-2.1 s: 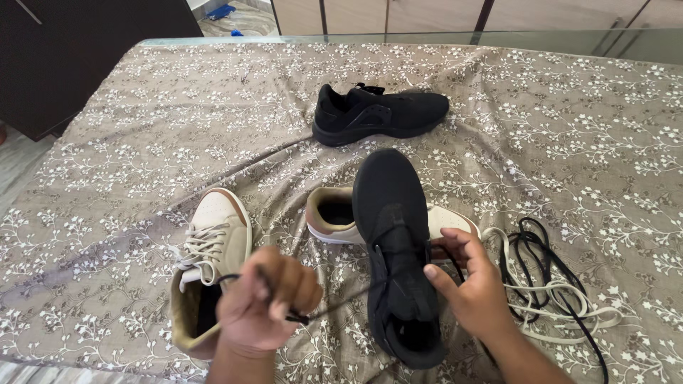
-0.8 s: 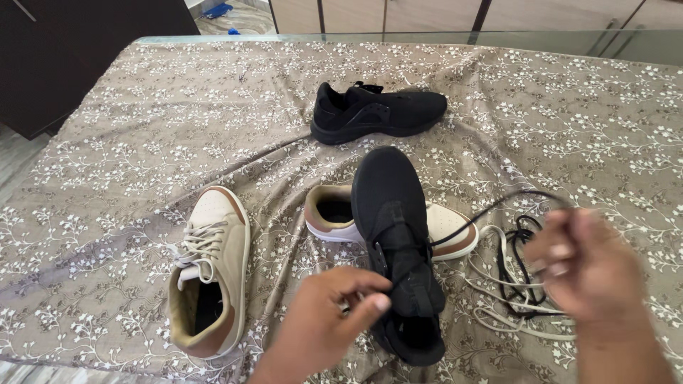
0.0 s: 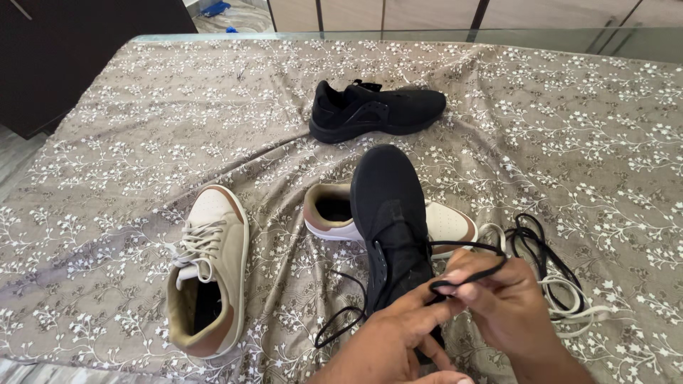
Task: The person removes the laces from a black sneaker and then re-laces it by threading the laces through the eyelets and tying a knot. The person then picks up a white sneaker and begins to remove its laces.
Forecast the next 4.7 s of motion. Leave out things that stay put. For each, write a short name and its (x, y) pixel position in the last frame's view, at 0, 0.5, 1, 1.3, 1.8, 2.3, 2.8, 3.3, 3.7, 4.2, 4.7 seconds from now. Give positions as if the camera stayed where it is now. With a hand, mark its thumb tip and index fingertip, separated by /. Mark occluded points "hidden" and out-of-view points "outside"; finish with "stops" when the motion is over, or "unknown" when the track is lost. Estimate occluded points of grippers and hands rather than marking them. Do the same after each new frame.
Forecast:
black shoelace: (475, 261) (458, 243) (422, 251) (420, 248) (409, 248) (402, 246) (432, 240) (381, 253) (374, 259) (371, 268) (371, 269)
left hand: (472, 378)/(470, 302) (360, 293)/(369, 288) (309, 267)/(315, 260) (333, 256)/(337, 246) (411, 256)/(403, 236) (399, 249)/(387, 227) (392, 266)/(366, 251) (361, 265)/(352, 233) (353, 267)/(349, 233) stops
right hand: (467, 291)/(455, 280) (517, 230)/(504, 231) (503, 238)/(498, 249) (522, 219)/(532, 222) (414, 257)/(414, 235) (410, 263)/(406, 242) (443, 230)/(445, 226) (394, 262)/(393, 251) (384, 269)/(387, 259) (380, 273)/(381, 266) (377, 273)/(383, 268)

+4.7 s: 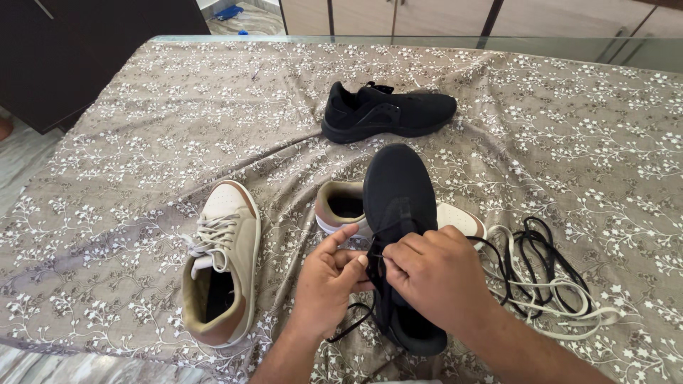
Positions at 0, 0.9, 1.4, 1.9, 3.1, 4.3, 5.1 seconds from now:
black shoelace: (381, 259) (407, 252) (432, 244) (434, 244) (342, 247) (313, 268) (317, 243)
left hand: (363, 257)/(358, 227) (339, 236)/(347, 239) (314, 235)/(324, 237) (296, 229)/(308, 251) (244, 232)/(253, 244) (210, 247)/(237, 256) (188, 213)/(205, 214)
right hand: (386, 263)/(392, 258) (453, 257)/(447, 232) (512, 242)/(508, 232) (491, 230)/(490, 217) (437, 257)/(444, 242) (473, 249)/(472, 244) (439, 226)/(434, 229)

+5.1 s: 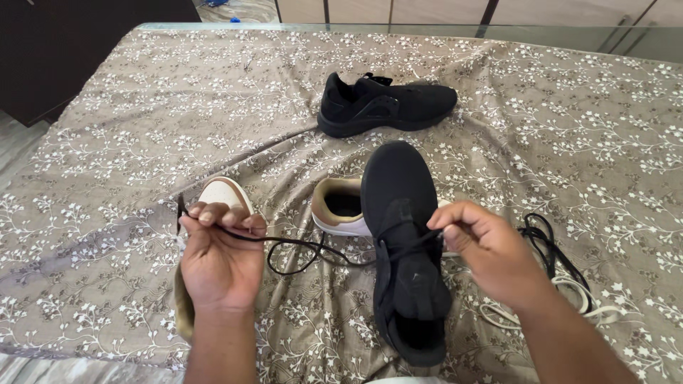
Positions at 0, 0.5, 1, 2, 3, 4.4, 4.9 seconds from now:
black shoelace: (315, 247) (381, 216) (456, 239) (417, 242) (473, 251) (424, 245) (424, 244)
left hand: (179, 217)/(197, 219) (238, 206)/(247, 211) (304, 219)/(311, 211) (313, 217)/(322, 213) (403, 281)/(383, 274) (403, 283)/(379, 253) (401, 282)/(383, 254)
right hand: (442, 229)/(436, 232) (521, 217)/(506, 197) (614, 214)/(581, 189) (505, 216)/(512, 207) (610, 193)/(598, 192) (464, 253)/(459, 245) (453, 247)/(445, 252)

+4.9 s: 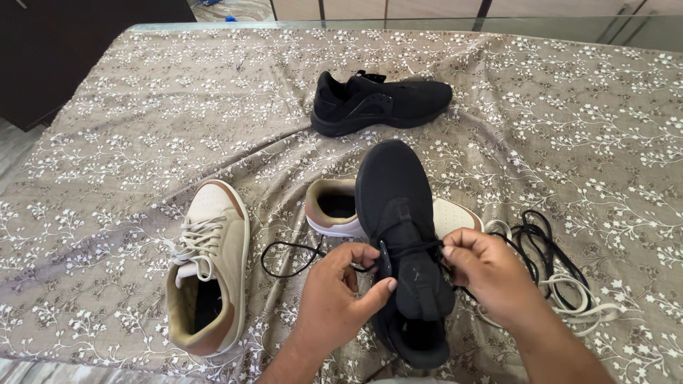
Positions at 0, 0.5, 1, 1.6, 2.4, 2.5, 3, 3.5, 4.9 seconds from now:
black shoelace: (416, 247) (420, 246) (423, 244) (426, 243) (423, 246) (423, 246) (461, 242) (446, 254) (467, 235)
left hand: (392, 286)/(374, 258) (385, 289)/(373, 263) (388, 288)/(373, 269) (387, 285)/(373, 267) (387, 283)/(373, 265) (384, 285)/(370, 269) (378, 286)/(368, 268) (382, 286)/(371, 268) (387, 280)/(361, 253)
right hand: (446, 250)/(438, 255) (458, 234)/(451, 242) (471, 244)/(466, 220) (446, 256)/(443, 253) (439, 257)/(439, 253) (438, 266)/(440, 265) (573, 191)/(571, 193) (475, 259)/(473, 220) (537, 214)/(530, 192)

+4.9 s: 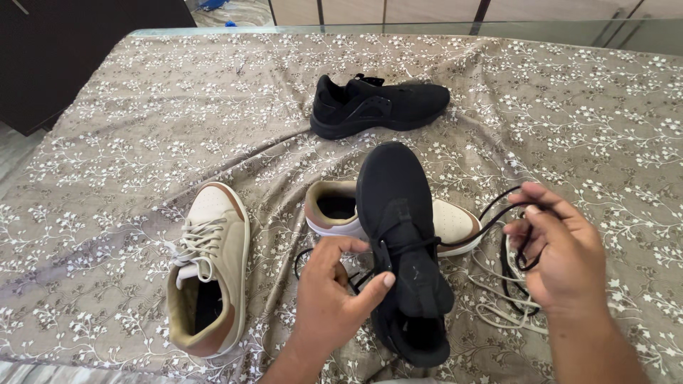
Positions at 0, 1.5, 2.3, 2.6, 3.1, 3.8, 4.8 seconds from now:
black shoelace: (464, 235) (430, 227) (423, 266) (407, 247) (419, 247) (427, 248) (346, 256)
left hand: (385, 281)/(360, 254) (332, 246)/(340, 244) (421, 277)/(433, 254) (375, 242)/(380, 239) (413, 269)/(410, 237) (425, 250)/(423, 244) (437, 263)/(426, 257)
right hand: (534, 213)/(527, 191) (562, 192)/(578, 180) (424, 287)/(452, 278) (460, 250)/(442, 237) (429, 254)/(433, 242) (438, 261)/(453, 239) (459, 243)/(463, 234)

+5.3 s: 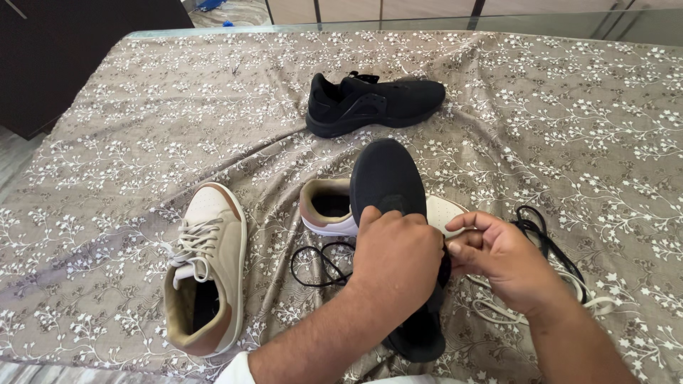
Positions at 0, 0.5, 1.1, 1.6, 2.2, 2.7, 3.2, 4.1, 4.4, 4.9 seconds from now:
black shoelace: (341, 254) (422, 242) (423, 247) (441, 247) (437, 254) (435, 248) (426, 248) (467, 250) (441, 259) (432, 253)
left hand: (425, 258)/(424, 258) (360, 214)/(366, 187) (346, 250)/(354, 229) (364, 286)/(363, 215) (384, 277)/(364, 222) (362, 264)/(356, 263) (376, 266)/(370, 260) (360, 268)/(354, 265) (374, 274)/(366, 263) (370, 262)/(361, 268)
right hand: (454, 244)/(449, 232) (512, 219)/(518, 211) (469, 258)/(462, 250) (517, 243)/(513, 245) (480, 258)/(476, 242) (496, 226)/(484, 223) (439, 264)/(440, 246) (541, 244)/(539, 238) (463, 269)/(465, 237) (454, 255)/(458, 249)

